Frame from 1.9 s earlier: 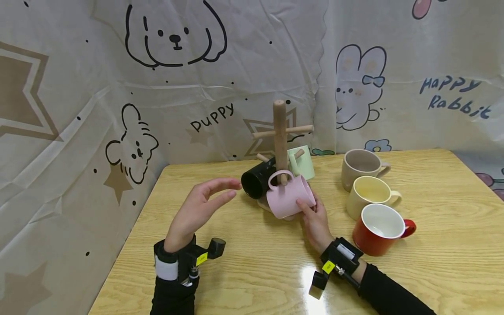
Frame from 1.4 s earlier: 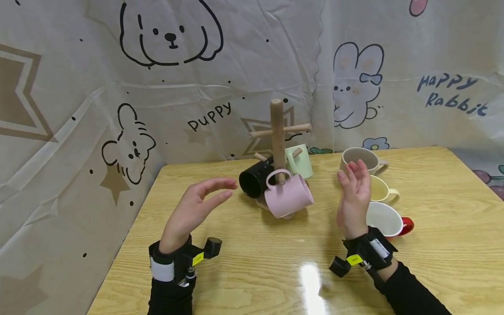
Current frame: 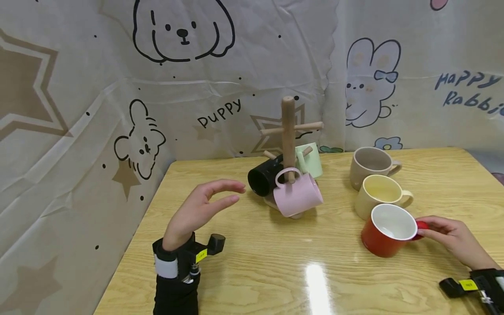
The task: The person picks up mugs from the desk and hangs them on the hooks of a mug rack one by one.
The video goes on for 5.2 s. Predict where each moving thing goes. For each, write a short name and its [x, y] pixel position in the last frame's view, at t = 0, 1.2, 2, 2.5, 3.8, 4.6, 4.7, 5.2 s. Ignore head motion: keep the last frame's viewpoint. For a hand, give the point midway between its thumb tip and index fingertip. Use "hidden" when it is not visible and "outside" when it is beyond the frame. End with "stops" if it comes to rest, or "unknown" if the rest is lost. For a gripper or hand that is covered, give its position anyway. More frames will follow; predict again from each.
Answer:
red mug: hidden [337, 200] [287, 214] [290, 209] [272, 201] [250, 154] [250, 154] [266, 154]
left hand: [237, 191] [240, 193] [242, 193] [249, 179] [263, 181] [234, 141] [235, 142] [249, 143]

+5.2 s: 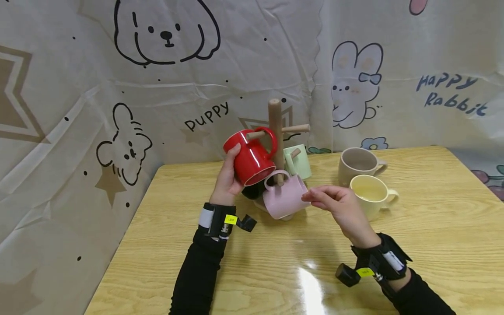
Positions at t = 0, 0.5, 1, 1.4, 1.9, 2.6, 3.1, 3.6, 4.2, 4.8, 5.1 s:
red mug: [250, 157] [257, 157] [257, 157] [258, 145] stops
left hand: [237, 145] [242, 147] [237, 150] [210, 162] [212, 200] [218, 199] [219, 201] stops
right hand: [302, 191] [300, 193] [300, 193] [300, 194] [308, 155] [289, 138] [290, 142] [282, 146] [279, 157] [362, 172] [380, 186]

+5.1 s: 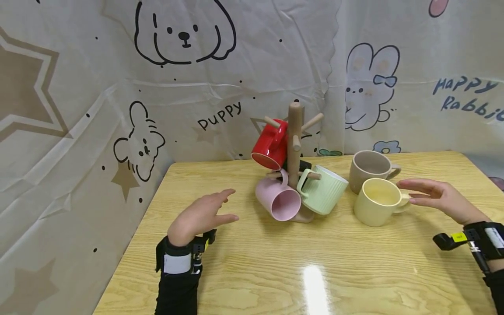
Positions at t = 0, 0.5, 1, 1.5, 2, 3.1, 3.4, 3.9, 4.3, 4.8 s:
pale yellow mug: [377, 202] [381, 202] [386, 203] [347, 207] [303, 206] [291, 220] [292, 219] [294, 210] [281, 175] [282, 175]
left hand: [232, 203] [233, 204] [233, 204] [233, 204] [235, 205] [276, 192] [286, 199] [285, 190] [268, 163] [269, 162]
right hand: [393, 189] [392, 199] [400, 198] [363, 197] [322, 198] [309, 207] [309, 208] [329, 191] [346, 181] [343, 183]

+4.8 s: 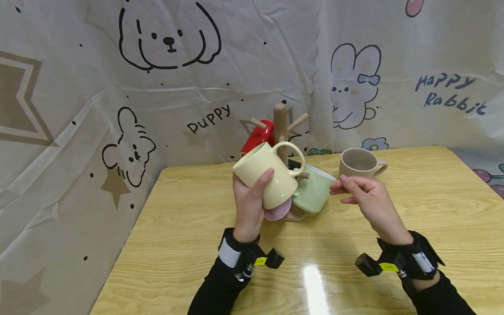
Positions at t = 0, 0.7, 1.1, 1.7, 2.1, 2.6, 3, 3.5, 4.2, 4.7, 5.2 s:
pale yellow mug: [266, 175] [274, 170] [278, 171] [281, 170] [256, 139] stops
wooden mug rack: [282, 151] [282, 151] [282, 151] [282, 151] [282, 151] [282, 151] [282, 151] [273, 143] [278, 148] [281, 148] [283, 149]
left hand: [256, 163] [261, 168] [263, 170] [260, 170] [229, 166] [218, 185] [209, 193] stops
right hand: [329, 181] [323, 184] [323, 184] [321, 186] [324, 184] [323, 184] [312, 152] [291, 127] [299, 136] [289, 135] [283, 140]

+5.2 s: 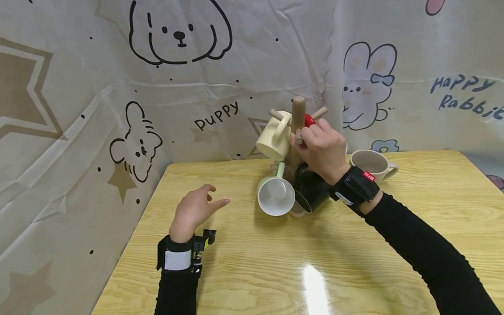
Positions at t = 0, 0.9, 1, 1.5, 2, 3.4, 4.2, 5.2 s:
gray-beige mug: [370, 164] [370, 164] [370, 164] [370, 164] [368, 173] [366, 162] [285, 209] [280, 212]
left hand: [218, 194] [219, 195] [218, 196] [219, 196] [220, 198] [219, 198] [224, 197] [274, 192]
right hand: [294, 140] [368, 173] [368, 171] [399, 156] [382, 171] [395, 154] [315, 192] [307, 196]

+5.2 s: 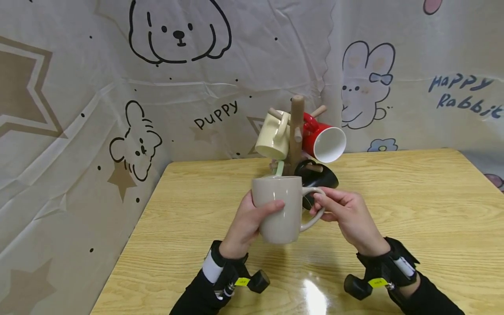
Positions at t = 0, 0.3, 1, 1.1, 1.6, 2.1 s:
gray-beige mug: [278, 209] [281, 205] [278, 164] [278, 164] [276, 162] [285, 161]
left hand: [273, 191] [273, 186] [268, 154] [268, 154] [266, 153] [272, 162]
right hand: [306, 194] [311, 187] [346, 166] [344, 168] [337, 172] [330, 175]

